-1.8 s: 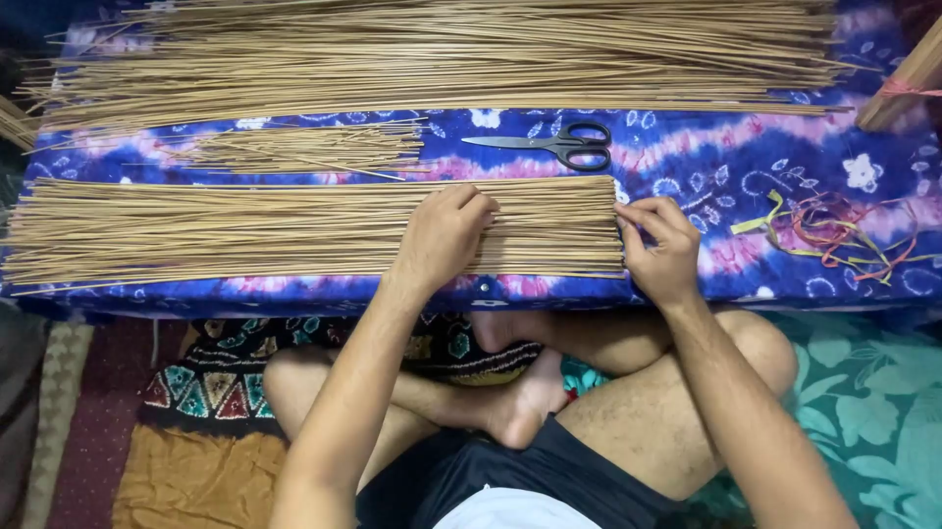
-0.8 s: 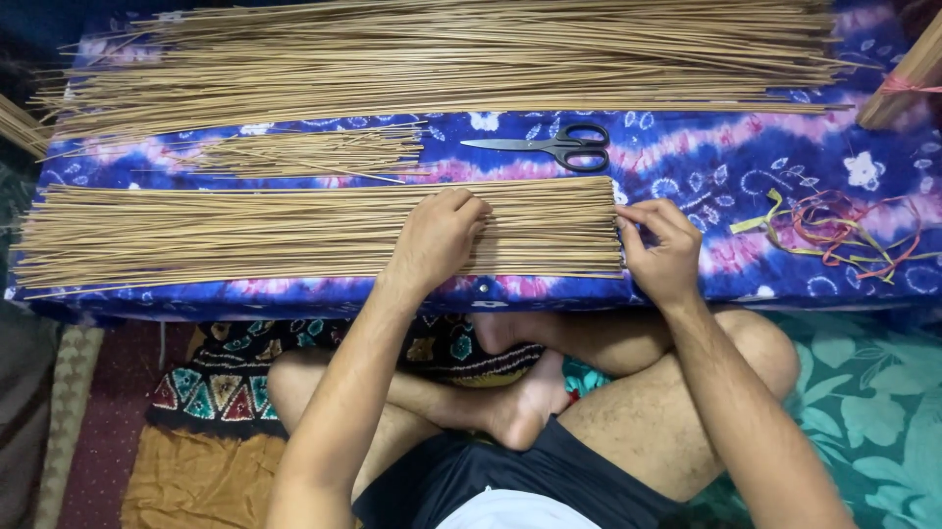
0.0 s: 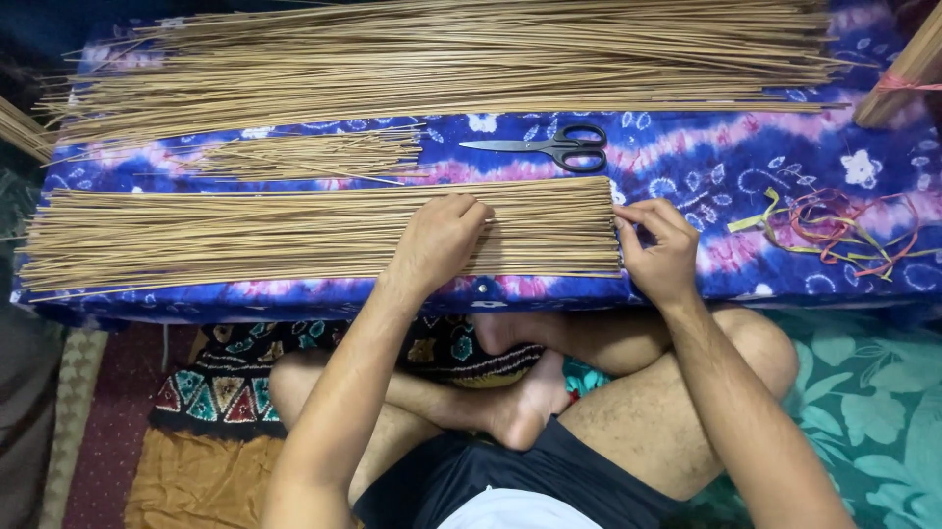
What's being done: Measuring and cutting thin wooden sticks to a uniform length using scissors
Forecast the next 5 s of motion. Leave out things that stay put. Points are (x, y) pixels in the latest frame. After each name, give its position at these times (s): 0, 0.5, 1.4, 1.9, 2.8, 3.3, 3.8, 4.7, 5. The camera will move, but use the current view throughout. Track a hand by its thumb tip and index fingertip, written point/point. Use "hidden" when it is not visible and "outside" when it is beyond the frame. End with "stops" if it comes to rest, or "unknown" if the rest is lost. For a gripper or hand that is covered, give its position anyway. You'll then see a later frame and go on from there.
pair of thin wooden sticks: (331, 231) (325, 238) (308, 285) (316, 293) (312, 290) (343, 275) (378, 263) (517, 249) (560, 260)
left hand: (485, 222)/(478, 223) (482, 233)/(481, 225) (479, 252)/(487, 246) (477, 254)/(487, 254) (501, 260)/(502, 267) (480, 257)/(478, 260) (487, 256)/(485, 259) (459, 243)/(457, 248) (507, 249)/(502, 256)
right hand: (618, 217)/(613, 211) (620, 225)/(616, 219) (633, 220)/(629, 208) (617, 232)/(633, 197) (539, 259)/(530, 251) (577, 249)/(577, 246) (558, 263)/(555, 262) (580, 259)/(577, 255) (538, 269)/(533, 263)

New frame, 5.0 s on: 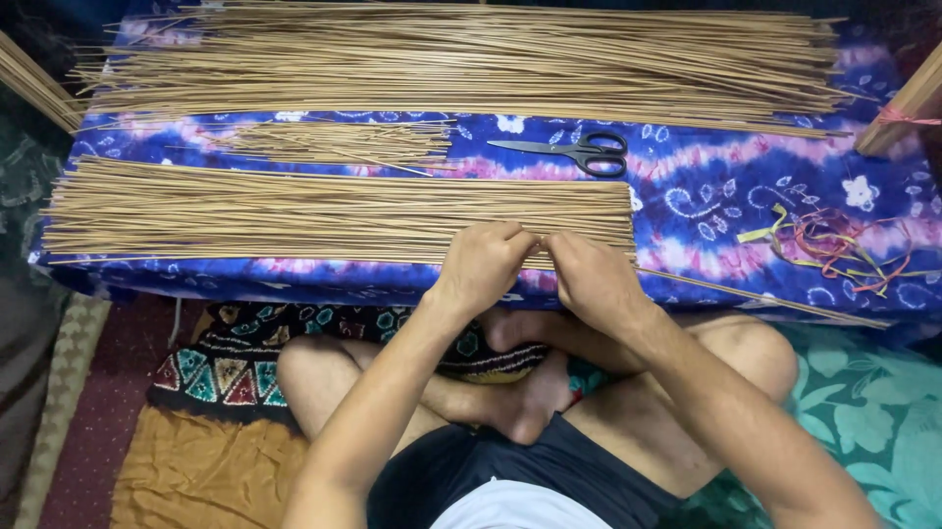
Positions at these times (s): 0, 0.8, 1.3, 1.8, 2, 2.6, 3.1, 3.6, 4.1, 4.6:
black-handled scissors: (575, 151) (575, 151) (575, 151) (575, 151) (575, 151) (575, 151) (573, 150) (564, 148) (528, 193) (508, 197)
pair of thin wooden sticks: (581, 254) (638, 270) (635, 291) (574, 252) (561, 249) (554, 313) (548, 327) (545, 334) stops
left hand: (531, 240)/(526, 247) (527, 246)/(533, 220) (519, 241)/(529, 219) (461, 215)/(461, 197) (464, 217)/(473, 217) (456, 215)/(447, 199) (467, 232)/(461, 214) (465, 233)/(460, 215) (467, 233)/(464, 216) (473, 238)/(473, 221)
right hand: (558, 263)/(553, 257) (564, 264)/(556, 259) (563, 271)/(550, 260) (596, 257)/(578, 259) (582, 252)/(562, 252) (553, 302)/(533, 300) (605, 166)/(605, 149) (595, 167)/(606, 145) (543, 228)/(585, 202) (525, 228)/(567, 200)

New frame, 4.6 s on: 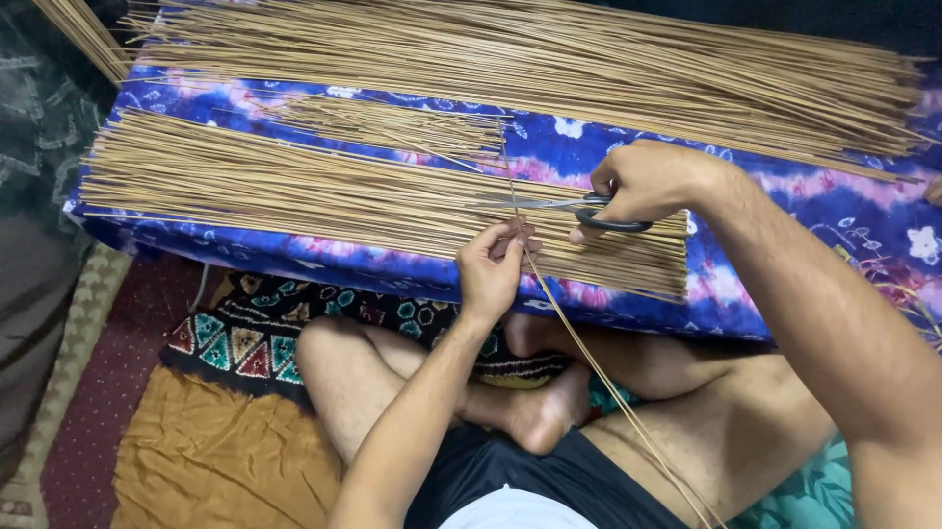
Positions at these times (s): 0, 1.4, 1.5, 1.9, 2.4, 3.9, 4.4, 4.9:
black-handled scissors: (577, 204) (625, 162) (625, 163) (643, 165) stops
pair of thin wooden sticks: (586, 353) (597, 372) (598, 373) (624, 365) (626, 356) (589, 261) (479, 222) (406, 200)
left hand: (523, 240)/(525, 222) (518, 237)/(518, 220) (517, 236)/(517, 220) (507, 213)/(502, 197) (497, 199)/(489, 183) (562, 252)/(556, 251) (501, 220)/(497, 220) (544, 228)/(537, 226)
right hand: (584, 237)/(632, 214) (662, 183)/(662, 162) (661, 175)/(659, 165) (560, 260)/(556, 247) (565, 273)/(548, 268) (589, 269)/(585, 269) (646, 258)/(640, 256) (654, 255)/(647, 252)

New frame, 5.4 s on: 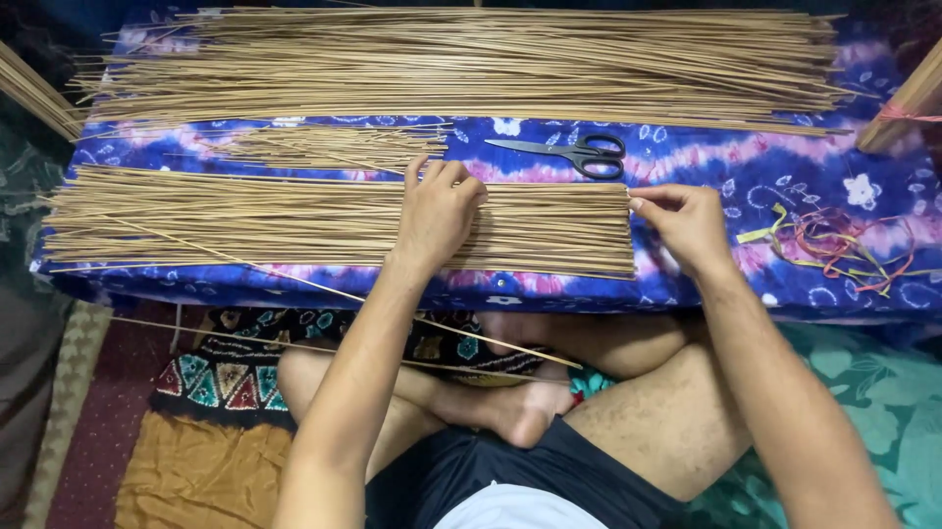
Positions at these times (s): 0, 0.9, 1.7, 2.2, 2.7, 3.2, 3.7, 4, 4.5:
thin pale wooden stick: (347, 294) (347, 294) (339, 281) (291, 266) (316, 246) (338, 224) (345, 202) (344, 203) hidden
thin wooden stick: (336, 351) (336, 351) (294, 336) (291, 281) (323, 256) (348, 223) (352, 197) (351, 198) hidden
left hand: (483, 198)/(477, 195) (447, 364)/(447, 347) (448, 345)/(442, 345) (468, 288)/(477, 271) (462, 255)/(473, 252) (495, 225)/(501, 220) (496, 208)/(503, 204) (486, 211)/(496, 204) (486, 228)/(482, 195)
right hand: (635, 207)/(633, 192) (545, 340)/(543, 323) (556, 336)/(550, 331) (586, 310)/(576, 319) (630, 264)/(619, 261) (634, 227)/(631, 228) (637, 220)/(638, 203) (625, 222)/(626, 203) (615, 252)/(645, 204)

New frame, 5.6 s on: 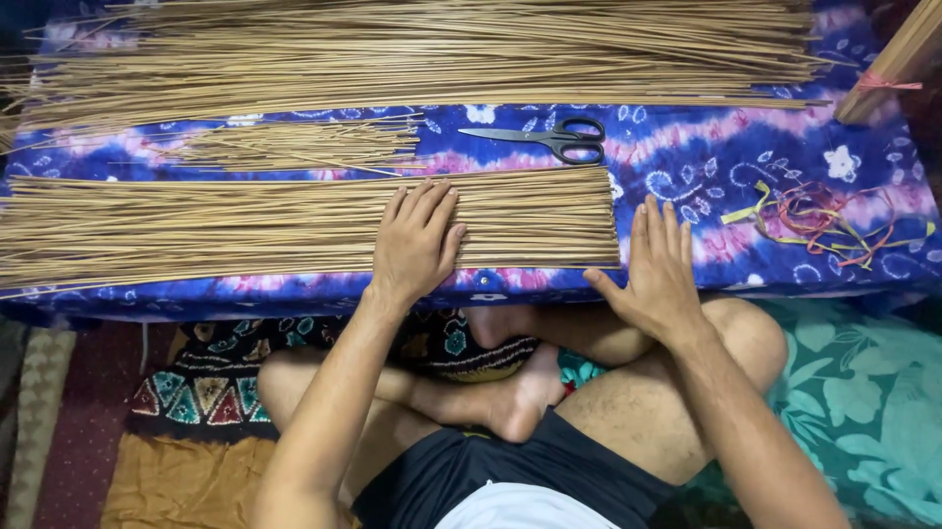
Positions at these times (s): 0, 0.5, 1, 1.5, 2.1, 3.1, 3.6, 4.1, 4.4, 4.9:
long thin wooden sticks: hidden hidden (474, 99) (475, 99) (480, 127) (385, 213) (328, 215) (314, 205) stops
left hand: (465, 225)/(455, 190) (458, 203)/(449, 172) (411, 117)/(410, 104) (428, 99)/(425, 94) (463, 139)/(467, 125) (481, 210)/(487, 211) (482, 206)/(478, 201) (464, 193)/(462, 195) (463, 210)/(459, 201) (460, 206)/(459, 200)
right hand: (585, 274)/(640, 212) (568, 182)/(588, 147) (529, 113)/(530, 103) (514, 89)/(519, 90) (531, 131)/(527, 129) (566, 218)/(565, 212) (578, 213)/(576, 208) (606, 203)/(603, 198) (611, 201)/(608, 195) (611, 218)/(608, 208)

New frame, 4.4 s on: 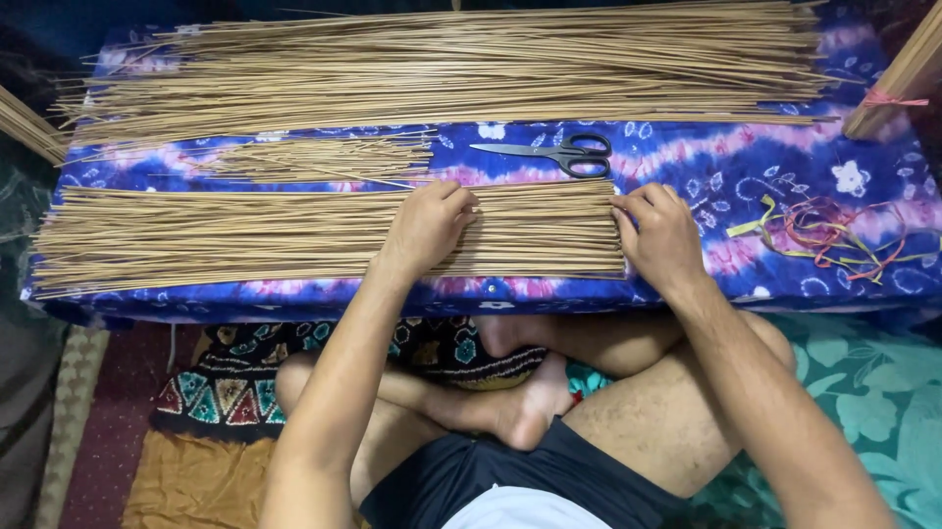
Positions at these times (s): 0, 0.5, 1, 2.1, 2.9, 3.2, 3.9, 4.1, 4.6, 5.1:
long thin wooden sticks: (331, 213) (332, 216) (321, 247) (336, 259) (431, 240) (507, 236) (597, 249) (598, 267) (663, 273) (685, 286)
left hand: (471, 218)/(468, 209) (468, 214)/(467, 207) (472, 225)/(475, 226) (502, 244)/(500, 247) (477, 242)/(472, 242) (469, 232)/(465, 244) (464, 229)/(461, 230) (504, 241)/(500, 236) (481, 236)/(484, 215) (463, 235)/(467, 214)
right hand: (616, 210)/(613, 205) (615, 225)/(612, 216) (633, 202)/(643, 184) (547, 249)/(546, 250) (565, 245)/(564, 245) (562, 249)/(561, 246) (563, 255)/(564, 251) (547, 267)/(537, 258) (562, 261)/(564, 257) (593, 263)/(589, 262)

